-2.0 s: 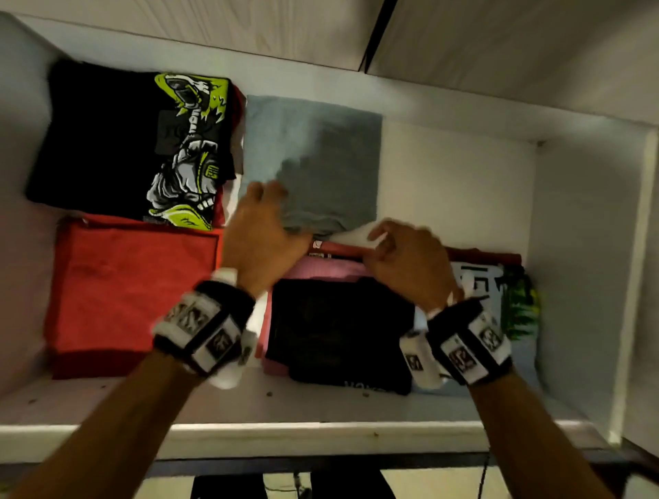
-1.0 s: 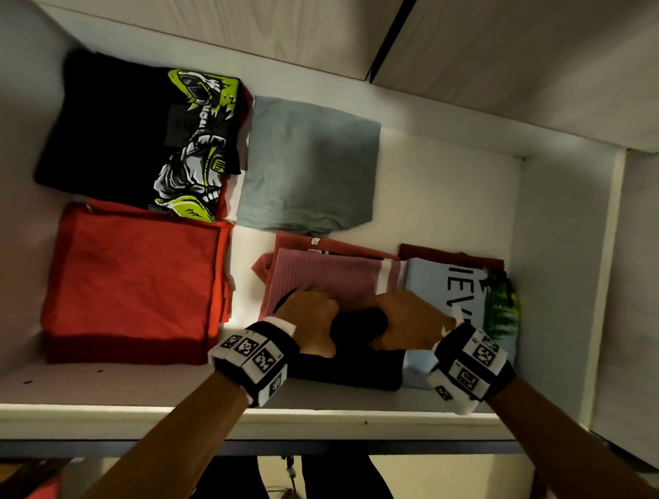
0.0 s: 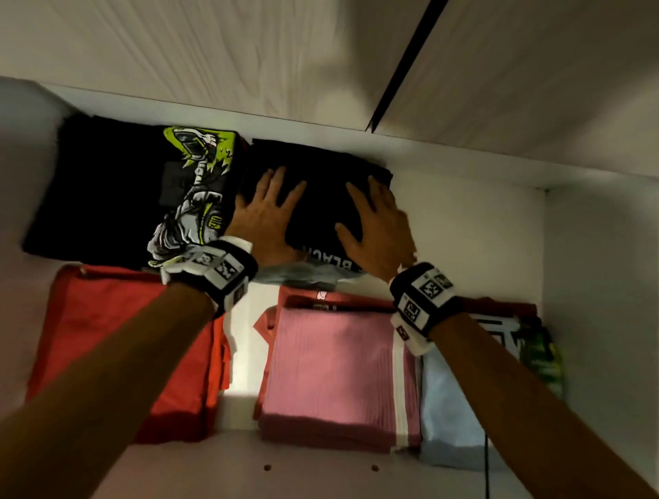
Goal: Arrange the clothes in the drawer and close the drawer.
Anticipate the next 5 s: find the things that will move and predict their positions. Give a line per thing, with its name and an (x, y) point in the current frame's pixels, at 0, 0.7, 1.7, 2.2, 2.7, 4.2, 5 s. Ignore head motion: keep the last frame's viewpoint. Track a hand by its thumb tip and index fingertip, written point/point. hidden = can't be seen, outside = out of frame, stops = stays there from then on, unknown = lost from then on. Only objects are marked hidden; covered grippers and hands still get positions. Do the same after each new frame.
pink shirt with white stripes: (340, 376) (340, 376) (338, 372) (333, 378) (347, 397) (472, 233) (445, 231)
left hand: (307, 256)/(302, 184) (313, 249)/(316, 228) (312, 365)/(274, 337) (313, 344)/(289, 321) (318, 375)/(319, 311) (454, 193)/(438, 184) (427, 250)/(441, 195)
right hand: (340, 226)/(354, 188) (373, 190)/(376, 165) (369, 359)/(378, 307) (363, 352)/(353, 317) (376, 386)/(354, 350) (529, 205)/(527, 193) (470, 266)/(494, 239)

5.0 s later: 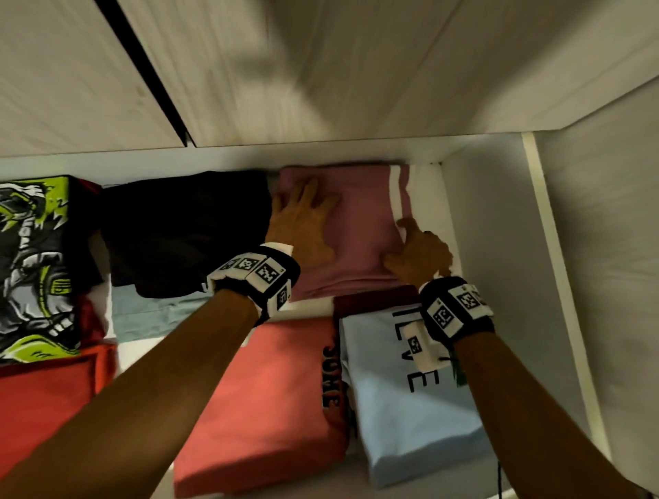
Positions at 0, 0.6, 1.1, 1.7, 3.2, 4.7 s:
coral T-shirt with black lettering: (270, 406) (274, 397) (242, 425) outside stops
light blue printed T-shirt: (412, 391) (412, 391) (412, 391) (400, 406) (457, 447) (441, 447)
folded grey garment: hidden hidden hidden hidden (425, 350) (404, 374)
left hand: (330, 253)/(331, 192) (242, 359)/(242, 324) (169, 416)/(171, 403) (367, 410)/(346, 378) (419, 406)/(423, 373) (415, 404)/(411, 383)
right hand: (378, 258)/(399, 224) (321, 361)/(314, 324) (281, 395)/(279, 375) (395, 353)/(400, 308) (463, 412)/(448, 372) (463, 402)/(455, 379)

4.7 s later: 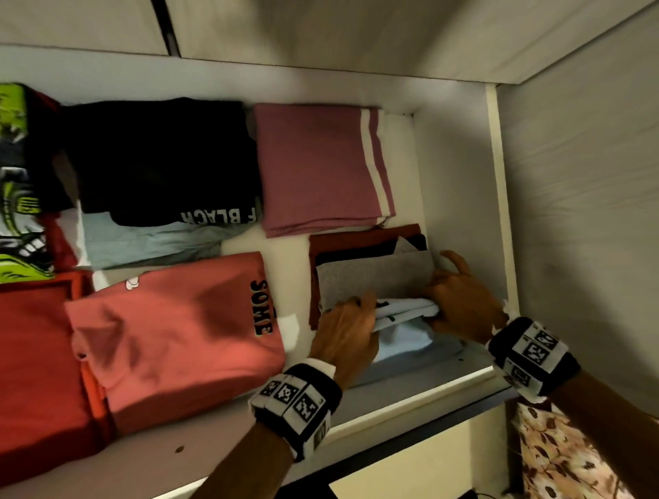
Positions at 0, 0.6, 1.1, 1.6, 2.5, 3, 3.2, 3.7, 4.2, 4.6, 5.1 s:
light blue printed T-shirt: (402, 331) (305, 388) (186, 326) (206, 339) (197, 327) stops
folded grey garment: (373, 278) (373, 278) (373, 278) (373, 278) (395, 326) (409, 322) (408, 268) (337, 167) (338, 159) (333, 164) (337, 173)
left hand: (379, 317)/(377, 302) (271, 429)/(276, 405) (143, 331)/(134, 269) (179, 366)/(187, 293) (368, 304)/(366, 283) (378, 329)/(377, 325) (369, 272)/(355, 273) (334, 207)/(327, 164) (359, 193)/(342, 144) (339, 189)/(328, 139) (375, 330)/(397, 280)
right hand: (418, 319)/(413, 302) (348, 395)/(345, 380) (239, 301)/(234, 258) (270, 342)/(265, 293) (412, 300)/(411, 279) (445, 310)/(437, 304) (440, 238)/(429, 240) (357, 182)/(382, 161) (357, 163)/(381, 134) (332, 172)/(355, 138) (382, 308)/(414, 268)

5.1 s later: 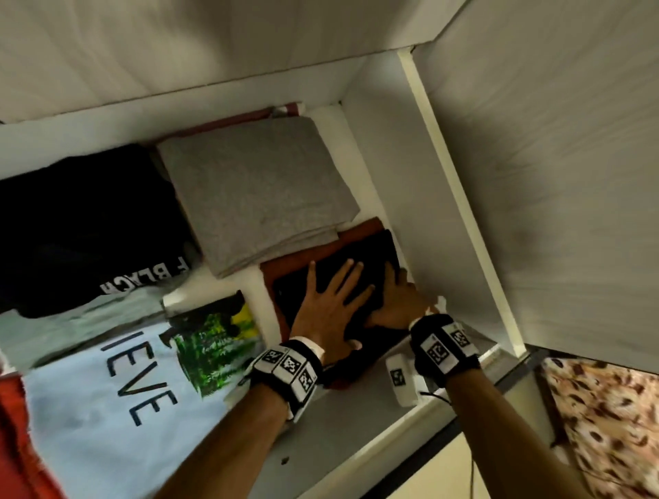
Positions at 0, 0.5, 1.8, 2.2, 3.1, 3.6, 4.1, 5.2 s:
white wardrobe drawer: (108, 340) (108, 340) (111, 378) (120, 340) hidden hidden (58, 221) (87, 182)
left hand: (359, 344)/(369, 284) (345, 361)/(353, 299) outside outside unknown
right hand: (362, 317)/(387, 263) (346, 314)/(375, 267) outside outside (627, 353)/(594, 351) unknown

